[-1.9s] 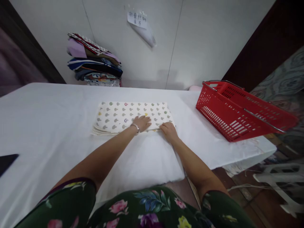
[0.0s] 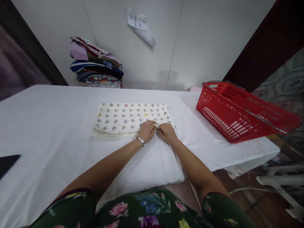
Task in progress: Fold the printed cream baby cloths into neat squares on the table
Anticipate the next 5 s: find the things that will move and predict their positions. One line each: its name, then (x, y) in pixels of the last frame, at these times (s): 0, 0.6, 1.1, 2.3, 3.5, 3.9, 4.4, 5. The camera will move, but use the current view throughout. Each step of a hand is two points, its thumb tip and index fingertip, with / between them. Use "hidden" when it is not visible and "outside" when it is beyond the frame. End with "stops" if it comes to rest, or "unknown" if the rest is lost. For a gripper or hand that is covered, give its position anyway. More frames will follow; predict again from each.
left hand: (155, 128)/(156, 130) (146, 130)/(147, 130) (149, 131)/(152, 132) (154, 131)/(156, 132) (127, 134)/(132, 131) (101, 137)/(107, 131) (98, 135)/(103, 130) (108, 136)/(109, 134)

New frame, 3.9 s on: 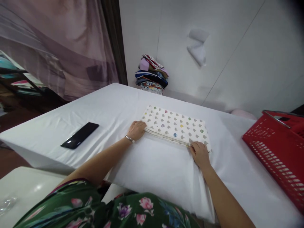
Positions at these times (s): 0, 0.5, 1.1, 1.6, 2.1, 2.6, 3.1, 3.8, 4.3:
cream printed baby cloth: (174, 126) (173, 126) (172, 125) (171, 124) stops
left hand: (143, 130)/(148, 127) (142, 128)/(145, 126) (149, 132)/(149, 131) (148, 133)/(149, 132) (167, 138)/(170, 135) (178, 141)/(178, 137) (168, 134)/(173, 135) (164, 133)/(168, 135) (145, 126)/(149, 127)
right hand: (191, 147)/(190, 146) (191, 147)/(190, 145) (190, 147)/(189, 143) (190, 146)/(188, 143) (191, 144)/(188, 143) (191, 142)/(191, 145) (191, 144)/(191, 145) (182, 143)/(179, 141) (183, 143)/(179, 140)

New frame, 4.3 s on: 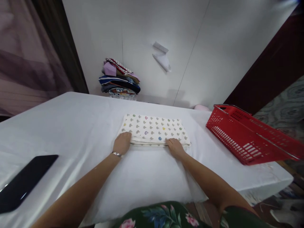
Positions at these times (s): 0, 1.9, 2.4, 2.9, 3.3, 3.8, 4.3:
left hand: (128, 139)/(132, 138) (132, 134)/(129, 129) (132, 134)/(128, 129) (131, 136)/(129, 130) (140, 122)/(137, 117) (137, 121)/(132, 117) (126, 130)/(126, 125)
right hand: (169, 144)/(165, 142) (181, 127)/(182, 128) (179, 124)/(180, 128) (180, 127)/(183, 127) (171, 124)/(173, 119) (171, 124)/(174, 121) (171, 137)/(171, 132)

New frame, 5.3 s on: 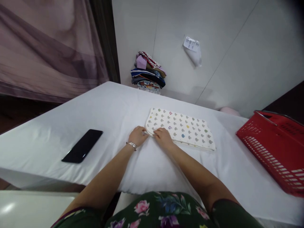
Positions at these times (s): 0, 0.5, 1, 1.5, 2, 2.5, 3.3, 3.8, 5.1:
left hand: (148, 135)/(146, 132) (147, 134)/(145, 132) (145, 132)/(146, 131) (144, 130)/(144, 127) (148, 130)/(149, 130) (149, 128)/(148, 129) (148, 128)/(148, 128) (149, 129)/(148, 129) (149, 128)/(146, 123)
right hand: (154, 135)/(153, 134) (154, 135)/(152, 135) (151, 136)/(150, 134) (151, 136)/(150, 134) (164, 138)/(161, 136) (206, 146)/(203, 143) (209, 142)/(213, 145) (210, 141)/(214, 142) (211, 141)/(212, 141)

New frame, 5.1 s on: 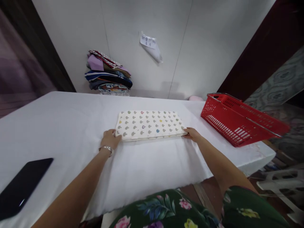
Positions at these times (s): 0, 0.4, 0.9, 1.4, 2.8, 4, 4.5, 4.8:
cream printed baby cloth: (151, 124) (152, 124) (150, 129) (149, 128) (150, 131) (151, 129) stops
left hand: (120, 135)/(116, 131) (120, 135)/(115, 132) (119, 137)/(111, 130) (129, 134)/(123, 127) (133, 121)/(127, 117) (132, 127)/(126, 121) (124, 136)/(118, 130) (120, 139)/(115, 136)
right hand: (182, 129)/(184, 129) (185, 129)/(186, 126) (185, 135)/(186, 129) (174, 131)/(176, 125) (152, 121)/(154, 116) (143, 136)/(143, 128) (160, 143)/(159, 135) (177, 142)/(176, 135)

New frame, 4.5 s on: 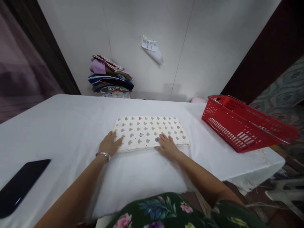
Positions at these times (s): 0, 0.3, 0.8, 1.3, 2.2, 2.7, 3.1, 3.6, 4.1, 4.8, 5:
left hand: (121, 138)/(116, 132) (116, 142)/(112, 139) (129, 150)/(130, 148) (132, 149)/(132, 148) (137, 148)/(139, 149) (144, 146)/(144, 148) (142, 147)/(143, 149) (142, 149)/(144, 148) (138, 149)/(140, 149) stops
right hand: (157, 147)/(157, 138) (175, 146)/(175, 139) (162, 145)/(159, 144) (153, 146)/(151, 144) (153, 145)/(151, 146) (152, 145)/(150, 146) (150, 148)/(148, 146) (150, 147)/(148, 146) (151, 146)/(147, 145) (149, 148)/(145, 146) (148, 149)/(145, 146)

